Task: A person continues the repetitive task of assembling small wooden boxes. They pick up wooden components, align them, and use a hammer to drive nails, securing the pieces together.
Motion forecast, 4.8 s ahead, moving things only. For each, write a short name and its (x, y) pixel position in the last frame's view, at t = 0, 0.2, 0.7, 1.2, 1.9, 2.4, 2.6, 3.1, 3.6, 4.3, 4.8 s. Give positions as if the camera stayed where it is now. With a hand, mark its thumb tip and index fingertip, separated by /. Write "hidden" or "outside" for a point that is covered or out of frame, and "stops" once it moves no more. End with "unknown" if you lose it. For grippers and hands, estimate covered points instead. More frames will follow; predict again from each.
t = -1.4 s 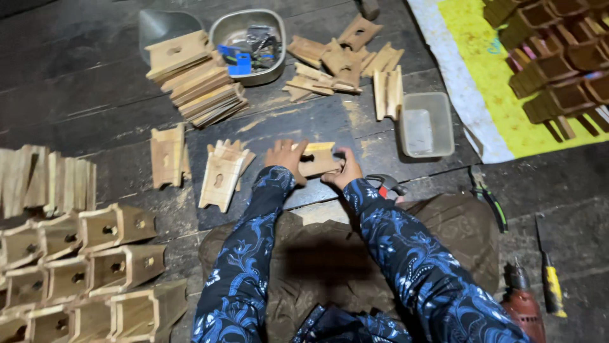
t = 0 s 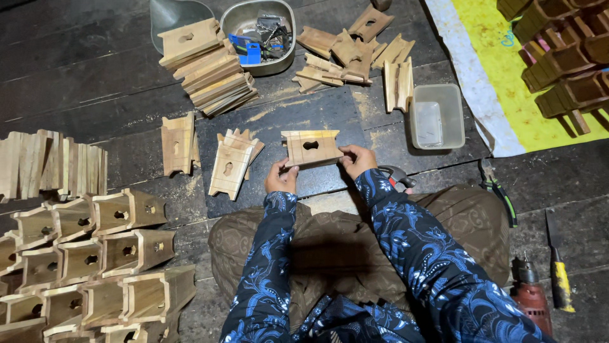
plain wooden side panel: (316, 164) (316, 163) (317, 163) (317, 163) (324, 162) (327, 162) (329, 161) (329, 160) stops
left hand: (295, 168)/(287, 159) (295, 166)/(283, 157) (294, 166)/(286, 163) (295, 166)/(287, 167) (318, 167)/(318, 145) (320, 164)/(319, 158) stops
right hand: (341, 159)/(338, 149) (340, 159)/(338, 149) (342, 159)/(340, 151) (342, 157)/(341, 151) (343, 158)/(339, 152) (346, 160)/(342, 154) (346, 158)/(343, 152) (438, 118)/(437, 117) (435, 125)/(438, 125) (338, 142)/(336, 137) (336, 152)/(336, 148)

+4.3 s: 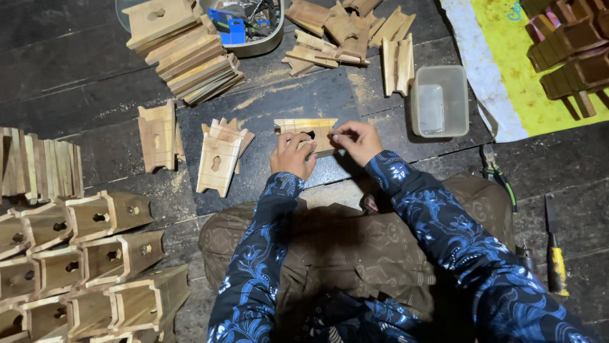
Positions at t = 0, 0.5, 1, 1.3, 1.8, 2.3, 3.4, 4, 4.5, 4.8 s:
claw hammer with red and black handle: (369, 202) (369, 202) (369, 202) (369, 202) (369, 202) (369, 202) (357, 146) (353, 155) (364, 150) (365, 153)
right hand: (334, 136)/(332, 131) (331, 145)/(331, 141) (331, 145)/(329, 143) (330, 147)/(328, 147) (340, 150)/(336, 141) (344, 150)/(341, 142) (366, 160)/(365, 146) (360, 168)/(352, 160) (367, 166)/(365, 157) (369, 168)/(364, 162)

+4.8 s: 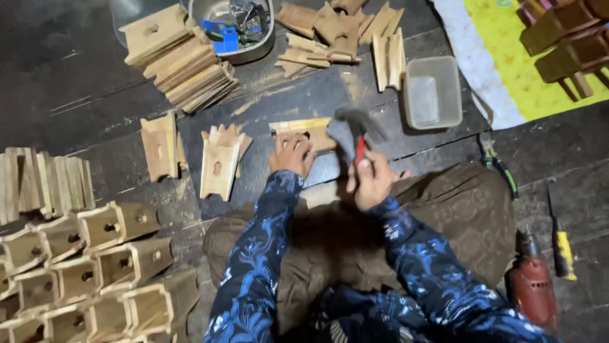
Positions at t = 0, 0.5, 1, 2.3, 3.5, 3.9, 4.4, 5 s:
claw hammer with red and black handle: (360, 146) (348, 153) (344, 158) (359, 153) stops
left hand: (313, 152)/(308, 152) (317, 154)/(308, 148) (317, 156)/(307, 152) (294, 163)/(285, 157) stops
right hand: (363, 161)/(359, 154) (353, 162)/(347, 156) (350, 168)/(345, 158) (360, 161)/(367, 148) (408, 123)/(415, 119) (414, 128)/(416, 123) (419, 126)/(411, 104) (415, 120)/(419, 114)

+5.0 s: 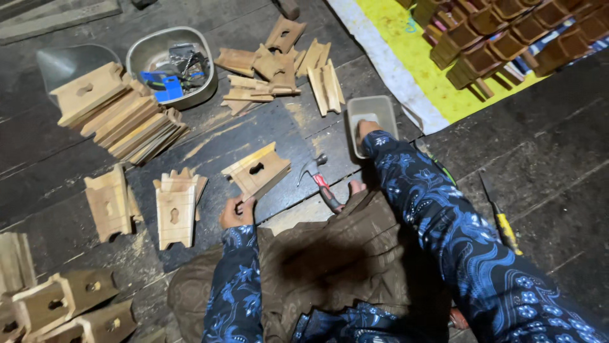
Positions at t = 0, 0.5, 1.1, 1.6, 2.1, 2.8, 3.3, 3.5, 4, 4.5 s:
right hand: (358, 138)/(360, 132) (370, 116)/(366, 112) (261, 177)/(252, 177) (271, 174)/(262, 176) (264, 174)/(262, 174) (265, 185)/(250, 169) (264, 188)/(251, 175) (260, 188)/(244, 180) (259, 189)/(240, 183) (314, 196)/(327, 173)

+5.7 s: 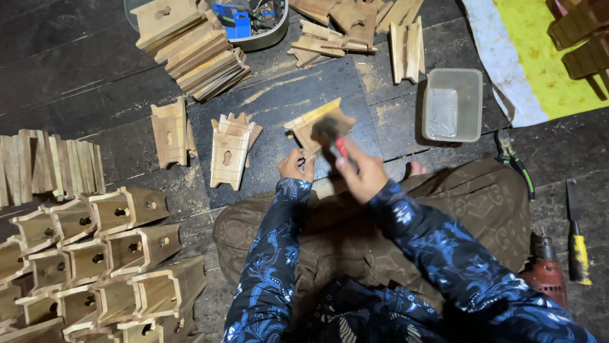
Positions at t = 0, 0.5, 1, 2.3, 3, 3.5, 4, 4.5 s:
claw hammer with red and black handle: (339, 146) (332, 157) (335, 155) (339, 154) (339, 157) (341, 150) (359, 189) (366, 185)
left hand: (314, 156)/(304, 157) (312, 155)/(306, 157) (314, 156)/(305, 158) (314, 157)/(305, 155) (312, 156)/(305, 155) (311, 152)/(306, 149) (331, 160)/(317, 118) (327, 151)/(325, 108)
right hand: (336, 164)/(337, 143) (329, 170)/(327, 150) (332, 169)/(333, 150) (334, 167)/(336, 153) (331, 172)/(331, 155) (336, 166)/(334, 150) (360, 206)/(356, 176) (431, 118)/(433, 113)

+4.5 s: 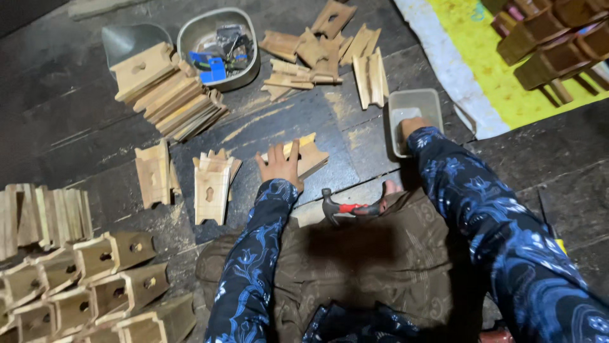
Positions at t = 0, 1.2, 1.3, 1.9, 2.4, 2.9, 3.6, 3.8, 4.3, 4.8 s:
plain wooden side panel: (312, 169) (312, 174) (311, 172) (304, 178) (304, 178) (303, 178) (305, 177) (305, 177) (307, 176) (312, 173)
claw hammer with red and black handle: (348, 209) (348, 209) (348, 209) (348, 209) (348, 209) (348, 209) (348, 209) (348, 209) (348, 209) (344, 188)
right hand: (401, 140)/(403, 135) (404, 117)/(406, 116) (397, 116)/(397, 113) (308, 167)/(309, 167) (307, 167)/(311, 168) (307, 168)/(310, 169) (307, 172)/(308, 169) (307, 173)/(308, 170) (317, 183)/(316, 166) (354, 205)/(353, 191)

